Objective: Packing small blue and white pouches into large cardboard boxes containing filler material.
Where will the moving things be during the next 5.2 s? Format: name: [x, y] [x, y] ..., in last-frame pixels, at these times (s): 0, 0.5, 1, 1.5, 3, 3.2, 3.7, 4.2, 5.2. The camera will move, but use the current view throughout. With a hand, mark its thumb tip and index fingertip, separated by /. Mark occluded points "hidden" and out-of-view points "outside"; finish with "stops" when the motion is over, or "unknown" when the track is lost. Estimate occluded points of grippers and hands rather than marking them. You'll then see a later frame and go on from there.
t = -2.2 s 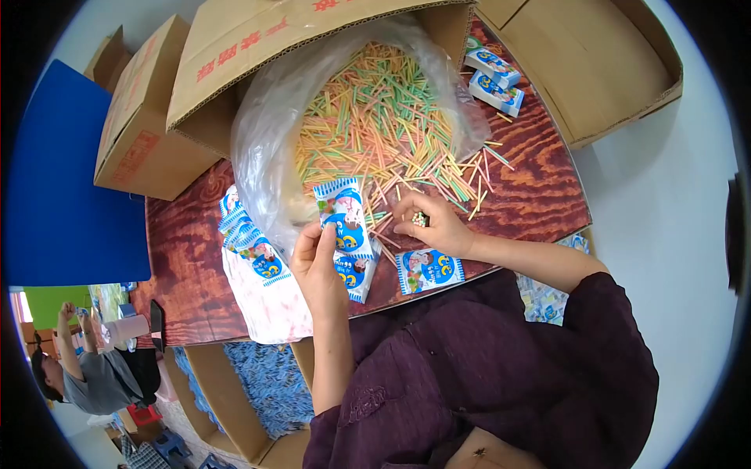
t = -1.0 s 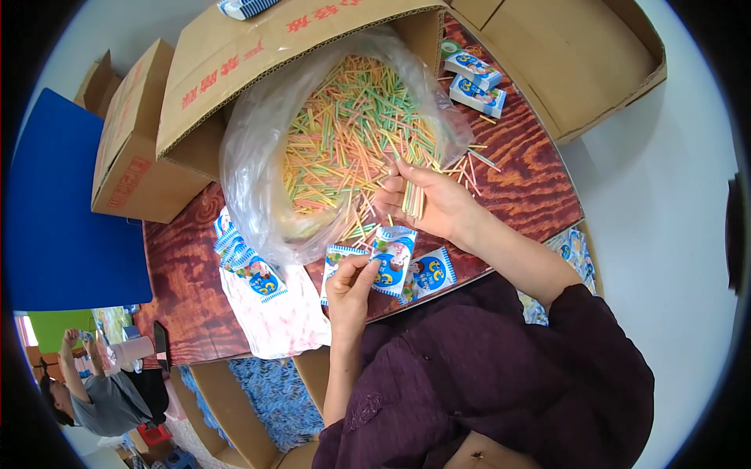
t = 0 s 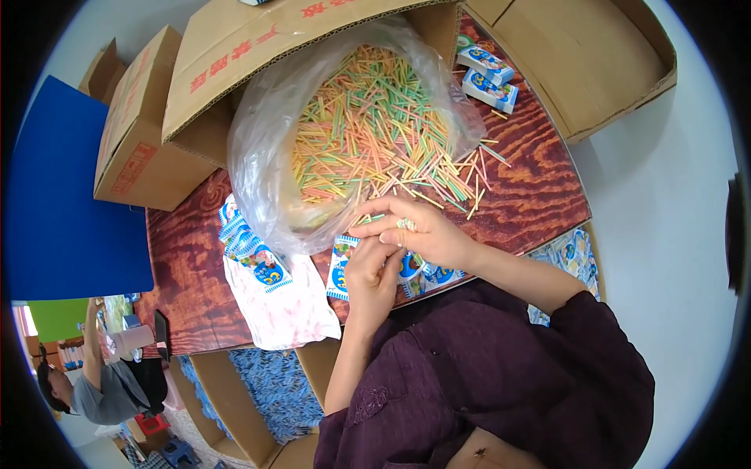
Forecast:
blue and white pouch: [408, 265] [414, 273] [417, 277] [399, 257] [353, 278] [348, 283] [311, 288] [265, 264] [267, 269]
blue and white pouch: [437, 274] [437, 274] [437, 274] [437, 274] [437, 274] [437, 274] [437, 274] [427, 271] [399, 239]
bunch of colorful candy straws: [406, 225] [420, 243] [430, 246] [414, 197] hidden hidden hidden hidden hidden
left hand: [399, 253]/[397, 248] [404, 258]/[405, 252] [408, 266]/[409, 258] [380, 261]/[383, 258] [347, 281]/[344, 269] [341, 288]/[339, 279] [290, 285]/[291, 283] [241, 255]/[224, 257] [367, 257]/[359, 236]
right hand: [382, 236]/[361, 216] [393, 255]/[368, 197] [400, 262]/[372, 209] [404, 156]/[373, 152] [364, 281]/[329, 263] [358, 291]/[329, 273] [370, 273]/[361, 256] [442, 261]/[436, 235] [410, 211]/[408, 214]

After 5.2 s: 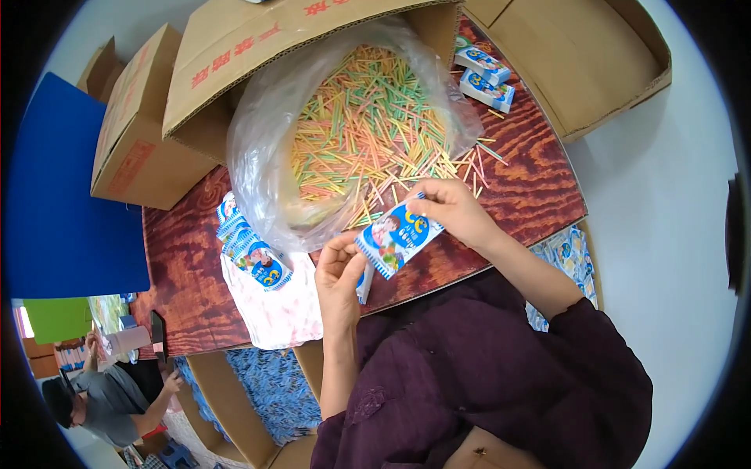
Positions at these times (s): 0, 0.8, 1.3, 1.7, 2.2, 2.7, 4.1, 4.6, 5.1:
blue and white pouch: [399, 234] [385, 260] [377, 251] [390, 251] [366, 258] [377, 261] [343, 229] [352, 241] [365, 210]
bunch of colorful candy straws: hidden hidden hidden hidden hidden hidden [395, 151] [402, 99] [400, 195]
left hand: [366, 254]/[358, 233] [376, 262]/[367, 253] [364, 257]/[360, 260] [378, 252]/[380, 255] [357, 265]/[357, 263] [366, 267]/[363, 267] [341, 237]/[346, 235] [348, 250]/[352, 246] [352, 208]/[354, 200]
right hand: [409, 207]/[407, 211] [381, 246]/[389, 243] [390, 245]/[400, 242] [395, 240]/[401, 237] [437, 155]/[437, 152] [424, 164]/[402, 150] [379, 136]/[375, 146] [395, 107]/[395, 114] [389, 205]/[397, 222]

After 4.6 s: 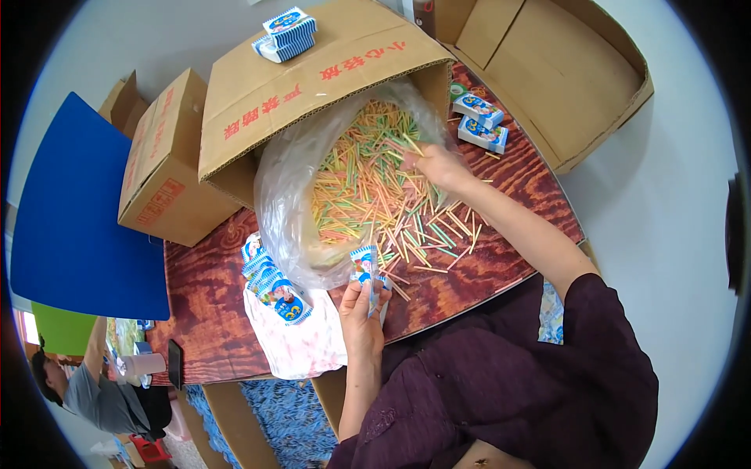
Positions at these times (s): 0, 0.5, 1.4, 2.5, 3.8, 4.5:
blue and white pouch: [367, 278] [380, 249] [342, 282] [438, 302] [360, 299] [404, 296]
bunch of colorful candy straws: [407, 149] [408, 237] [423, 287] hidden [433, 278] [411, 253]
left hand: [363, 287]/[367, 284] [367, 248]/[368, 242] [345, 291]/[348, 288] [419, 306]/[414, 302] [352, 305]/[352, 302] [393, 298]/[395, 294]
right hand: [401, 157]/[402, 163] [399, 246]/[407, 260] [405, 291]/[411, 287] [405, 296]/[408, 287] [414, 288]/[416, 289] [403, 216]/[388, 242]

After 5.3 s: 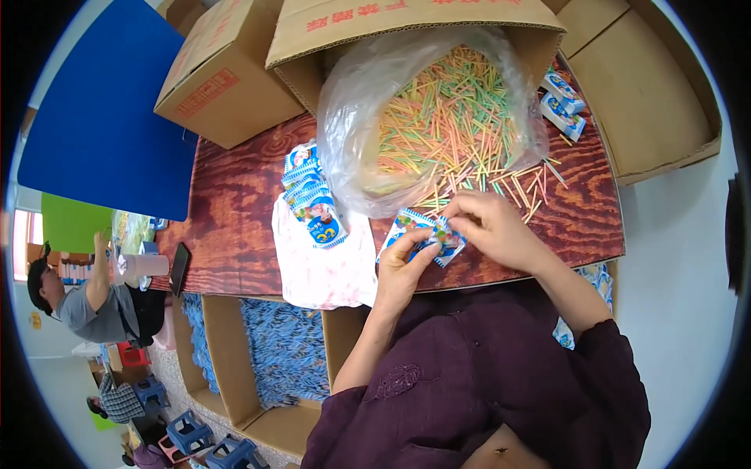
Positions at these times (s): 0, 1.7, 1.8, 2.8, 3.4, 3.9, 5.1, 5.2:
blue and white pouch: [440, 240] [319, 236] stops
blue and white pouch: [402, 234] [402, 234] [402, 234] [394, 249] [422, 245] [414, 236] [395, 244] [393, 242]
right hand: [455, 224]/[451, 219] [490, 225]/[481, 224] [492, 226]/[483, 226] [461, 237]/[453, 237] [443, 234]/[449, 228] [431, 224]/[423, 214] [433, 82]/[439, 79] [438, 78]/[442, 75]

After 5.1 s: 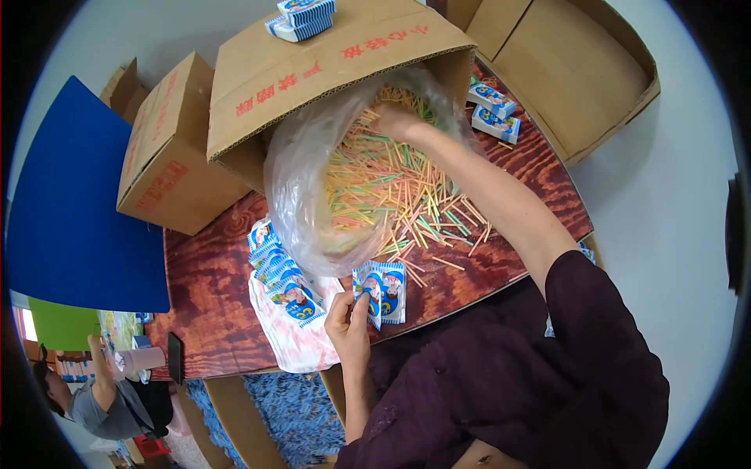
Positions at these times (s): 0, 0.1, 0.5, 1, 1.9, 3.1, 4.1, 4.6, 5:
blue and white pouch: [368, 293] [367, 292] [369, 293] [402, 232] [373, 281] [379, 286] [417, 290] [413, 287] [330, 318]
bunch of colorful candy straws: [368, 115] [372, 112] [391, 101] [429, 153] [426, 275] [432, 276] [419, 260] hidden hidden
left hand: [363, 298]/[364, 296] [360, 297]/[362, 294] [367, 301]/[368, 296] [406, 242]/[411, 238] [376, 287]/[381, 277] [380, 292]/[382, 283] [409, 289]/[412, 278] [404, 292]/[404, 277] [319, 311]/[321, 302]
right hand: [366, 128]/[372, 123] [371, 123]/[374, 118] [390, 108]/[392, 109] [421, 159]/[418, 168] [406, 286]/[410, 284] [411, 284]/[411, 282] [410, 256]/[389, 264] [423, 289]/[397, 258] [419, 300]/[397, 280]

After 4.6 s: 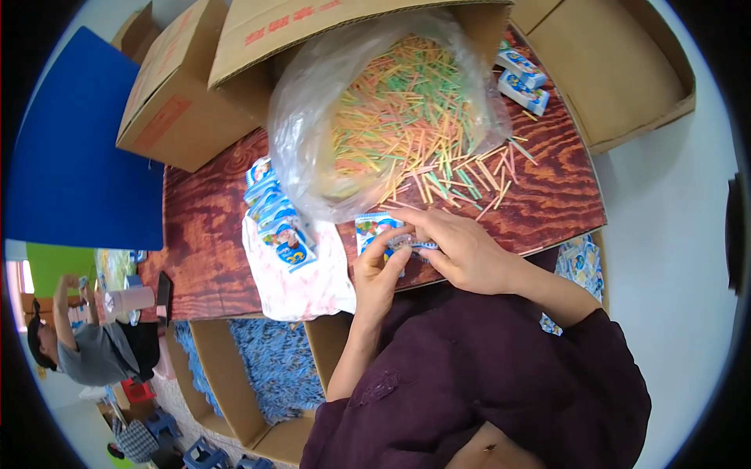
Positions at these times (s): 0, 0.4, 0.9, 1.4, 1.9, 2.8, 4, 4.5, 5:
blue and white pouch: [413, 244] [320, 266] [290, 250] stops
blue and white pouch: [373, 234] [373, 234] [373, 234] [398, 247] [394, 237] [386, 228] [388, 224] [378, 235] [423, 184]
blue and white pouch: hidden hidden hidden hidden hidden [407, 204] [414, 213] [416, 193] [455, 176]
left hand: [403, 248]/[405, 232] [310, 257]/[314, 248] [354, 249]/[330, 234] [366, 246]/[364, 242] [370, 237]/[373, 218] [372, 243]/[368, 240] [377, 241]/[376, 242] [369, 249]/[370, 248] [399, 193]/[401, 193]
right hand: [424, 248]/[400, 209] [417, 259]/[397, 234] [426, 230]/[413, 221] [416, 238]/[410, 227] [392, 224]/[400, 219] [395, 232]/[390, 218] [408, 76]/[412, 76] [419, 75]/[419, 73] [430, 71]/[427, 68]

